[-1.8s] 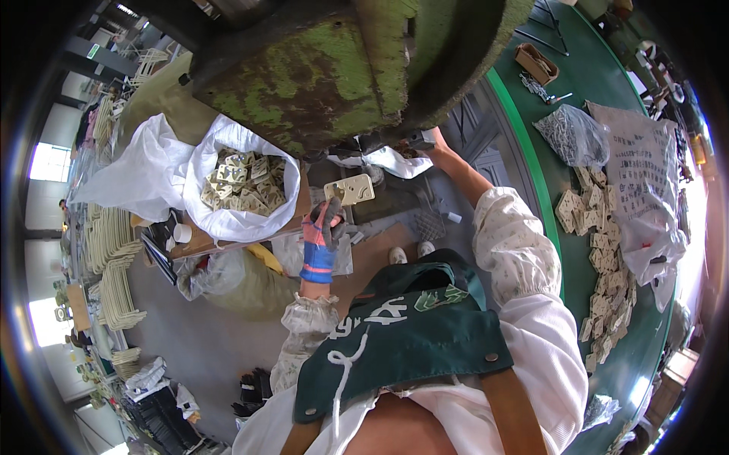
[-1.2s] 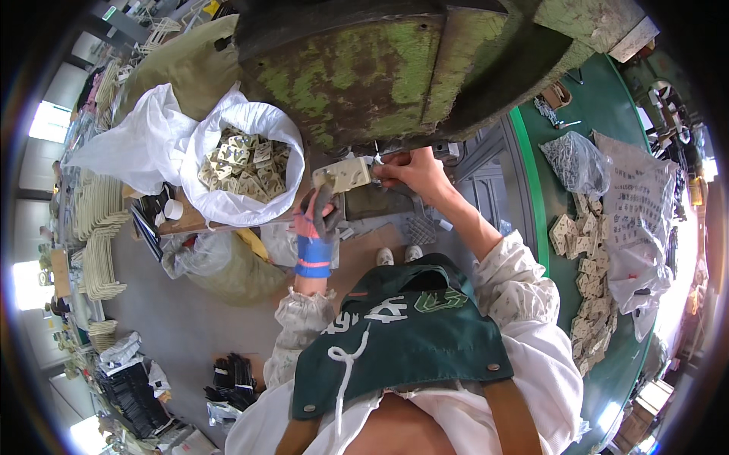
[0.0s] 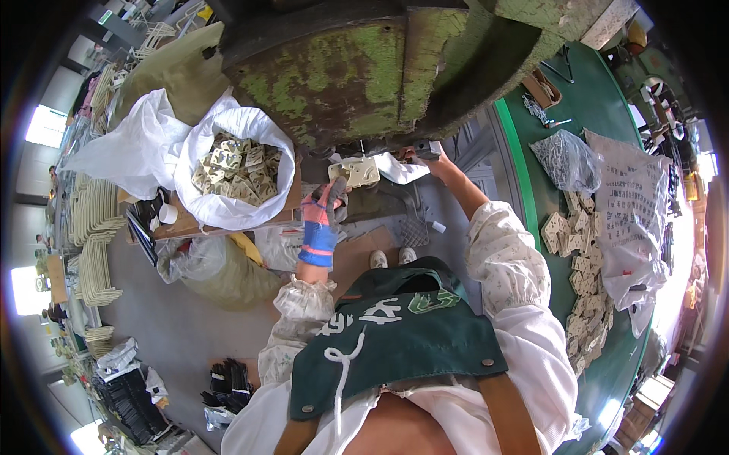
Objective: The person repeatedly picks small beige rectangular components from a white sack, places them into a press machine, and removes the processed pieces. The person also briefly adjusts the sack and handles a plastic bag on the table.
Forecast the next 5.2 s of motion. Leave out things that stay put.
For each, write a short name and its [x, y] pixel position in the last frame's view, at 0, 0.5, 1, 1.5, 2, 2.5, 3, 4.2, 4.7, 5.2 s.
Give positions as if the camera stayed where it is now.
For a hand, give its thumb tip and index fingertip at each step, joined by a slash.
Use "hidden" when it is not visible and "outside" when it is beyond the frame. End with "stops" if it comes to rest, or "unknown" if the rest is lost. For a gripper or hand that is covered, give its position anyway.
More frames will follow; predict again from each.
beige perforated metal plate: [354, 173] [354, 175] [359, 173] [360, 172] [362, 169] [369, 165] [370, 166] [377, 163] [374, 168] [337, 175]
left hand: [336, 184]/[344, 187] [341, 198]/[342, 182] [338, 190]/[343, 183] [340, 179]/[343, 182] [342, 177]/[343, 185] [347, 175]/[349, 176] [346, 179]/[349, 170] [353, 187]/[357, 170] [353, 181]/[355, 176] [307, 191]/[316, 182]
right hand: [408, 144]/[403, 147] [383, 179]/[370, 167] [383, 168]/[385, 163] [372, 174]/[384, 168] [373, 174]/[385, 172] [380, 167]/[391, 170] [389, 171]/[399, 173] [398, 164]/[404, 155] [395, 166]/[404, 156] [421, 197]/[425, 183]

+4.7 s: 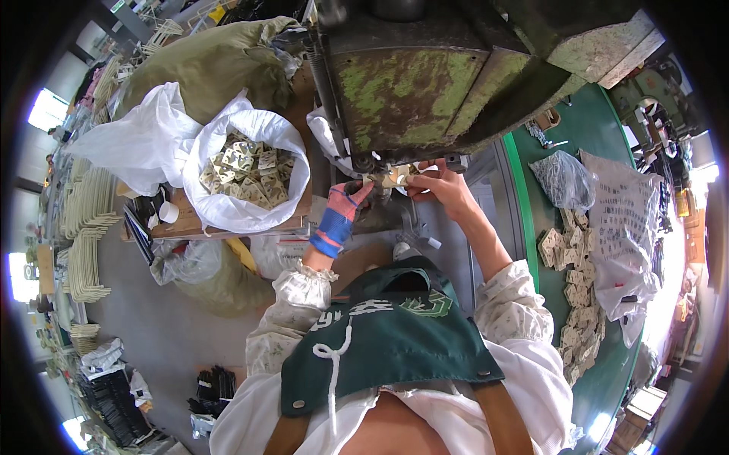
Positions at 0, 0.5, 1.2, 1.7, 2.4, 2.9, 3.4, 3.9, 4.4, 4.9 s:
beige perforated metal plate: [390, 177] [350, 183] hidden hidden hidden hidden hidden hidden hidden hidden
beige perforated metal plate: hidden hidden hidden [442, 225] [361, 234] [388, 214] [385, 218] [370, 219] [387, 174] [382, 177]
left hand: [368, 189]/[369, 185] [320, 196]/[329, 188] [354, 214]/[361, 210] [424, 228]/[430, 217] [354, 243]/[361, 241] [376, 222]/[383, 225] [375, 226]/[380, 227] [353, 227]/[364, 228] [369, 189]/[379, 188] [366, 188]/[368, 183]
right hand: [412, 177]/[419, 169] [434, 208]/[437, 195] [557, 234]/[558, 238] [464, 228]/[458, 227] [410, 159]/[409, 155] [407, 167]/[406, 166] [400, 162]/[400, 160] [398, 185]/[391, 176] [430, 173]/[424, 165] [415, 179]/[413, 181]

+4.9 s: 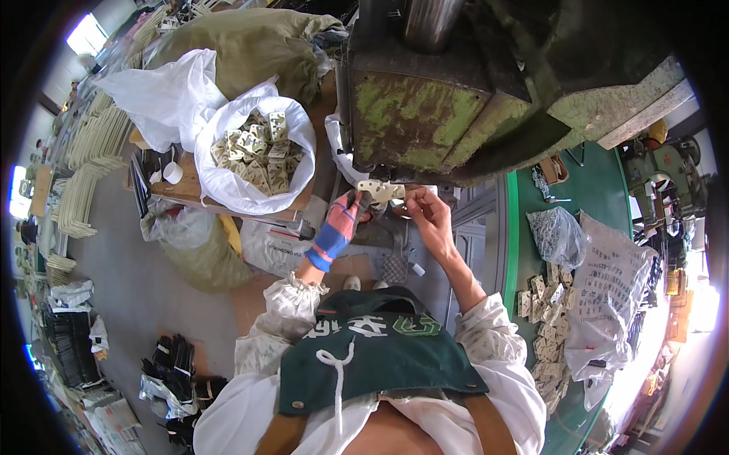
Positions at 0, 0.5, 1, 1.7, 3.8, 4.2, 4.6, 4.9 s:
beige perforated metal plate: [380, 192] [392, 189] [401, 191] [391, 194] [393, 197] [380, 212] [332, 212] [350, 213]
left hand: [362, 199]/[366, 195] [373, 200]/[376, 195] [372, 210]/[378, 184] [364, 218]/[372, 191] [376, 197]/[374, 201] [357, 213]/[355, 219] [315, 219]/[315, 219] [332, 216]/[333, 220]
right hand: [410, 202]/[408, 203] [416, 197]/[413, 195] [419, 197]/[414, 197] [425, 211]/[420, 205] [417, 191]/[421, 195] [416, 188]/[416, 188] [415, 184]/[419, 182] [414, 180]/[413, 180]

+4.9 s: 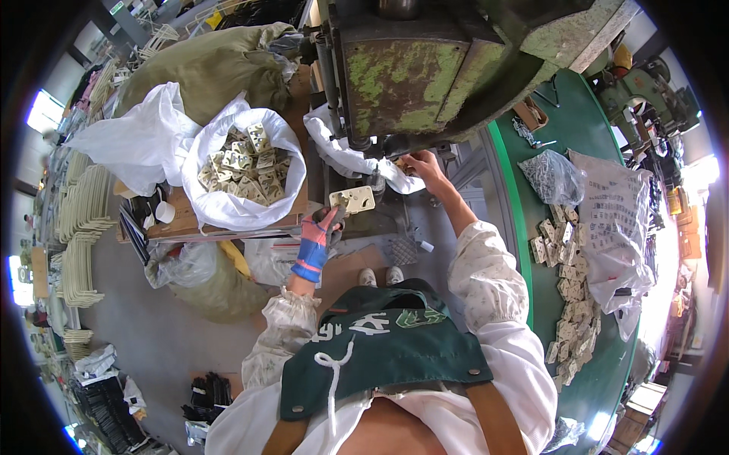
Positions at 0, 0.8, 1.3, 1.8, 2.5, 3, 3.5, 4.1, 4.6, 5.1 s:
beige perforated metal plate: [352, 201] [343, 190] [365, 176] [374, 179] [369, 179] [369, 179] [369, 178] [370, 176] [379, 170] [383, 169]
small round brass piece: [403, 166] [385, 173] hidden hidden hidden hidden hidden hidden hidden hidden
left hand: [335, 209]/[337, 213] [327, 204]/[331, 208] [349, 188]/[351, 189] [350, 198]/[352, 186] [351, 200]/[357, 187] [353, 193]/[357, 184] [352, 189]/[351, 186] [353, 184]/[351, 190] [358, 179]/[356, 183] [356, 184]/[360, 168]
right hand: [403, 157]/[402, 158] [392, 171]/[387, 165] [384, 174]/[381, 175] [408, 176]/[403, 173] [388, 170]/[389, 168] [388, 170]/[392, 162] [384, 176]/[389, 176] [376, 181]/[385, 180] [387, 177]/[397, 177] [388, 171]/[403, 170]

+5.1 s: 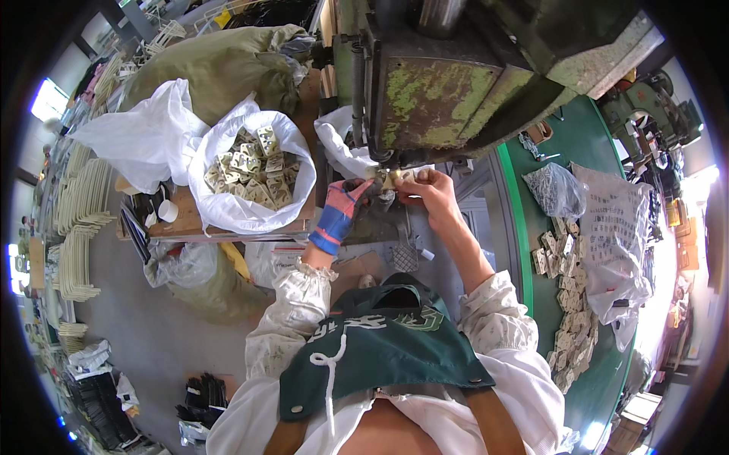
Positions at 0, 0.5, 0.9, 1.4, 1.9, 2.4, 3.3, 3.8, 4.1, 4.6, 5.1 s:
left hand: [366, 192]/[371, 176] [365, 202]/[373, 181] [359, 202]/[370, 181] [359, 208]/[368, 186] [358, 207]/[365, 190] [367, 186]/[367, 188] [368, 185]/[366, 188] [372, 181]/[371, 184] [371, 196]/[379, 181] [373, 195]/[376, 191] [367, 200]/[377, 185]
right hand: [400, 180]/[414, 180] [400, 177]/[408, 177] [398, 180]/[405, 174] [400, 179]/[401, 179] [400, 183]/[407, 183] [398, 185]/[401, 184] [410, 184]/[418, 185] [414, 179]/[423, 179] stops

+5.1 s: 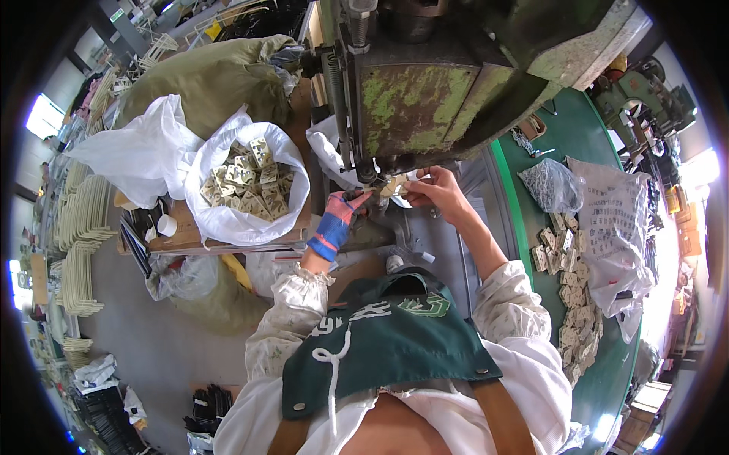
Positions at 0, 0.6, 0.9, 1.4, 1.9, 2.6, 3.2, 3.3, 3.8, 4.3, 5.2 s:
beige perforated metal plate: [388, 187] [352, 229] [231, 213] hidden hidden hidden hidden hidden hidden hidden hidden
beige perforated metal plate: hidden hidden hidden hidden [421, 252] [360, 256] [370, 242] [372, 240] [382, 233] [376, 230] [371, 223]
left hand: [361, 209]/[370, 193] [323, 243]/[316, 225] [246, 221]/[230, 213] [287, 224]/[281, 216] [417, 262]/[409, 246] [362, 266]/[351, 259] [373, 248]/[360, 246] [374, 246]/[362, 244] [375, 242]/[369, 232] [366, 241]/[364, 231] [358, 234]/[357, 227]
right hand: [408, 184]/[414, 177] [376, 235]/[368, 214] [465, 226]/[467, 210] [544, 192]/[546, 191] [422, 234]/[424, 242] [397, 181]/[396, 180] [406, 179]/[404, 178] [403, 175]/[402, 173] [416, 177]/[412, 175] [396, 194]/[394, 188] [410, 208]/[391, 200]

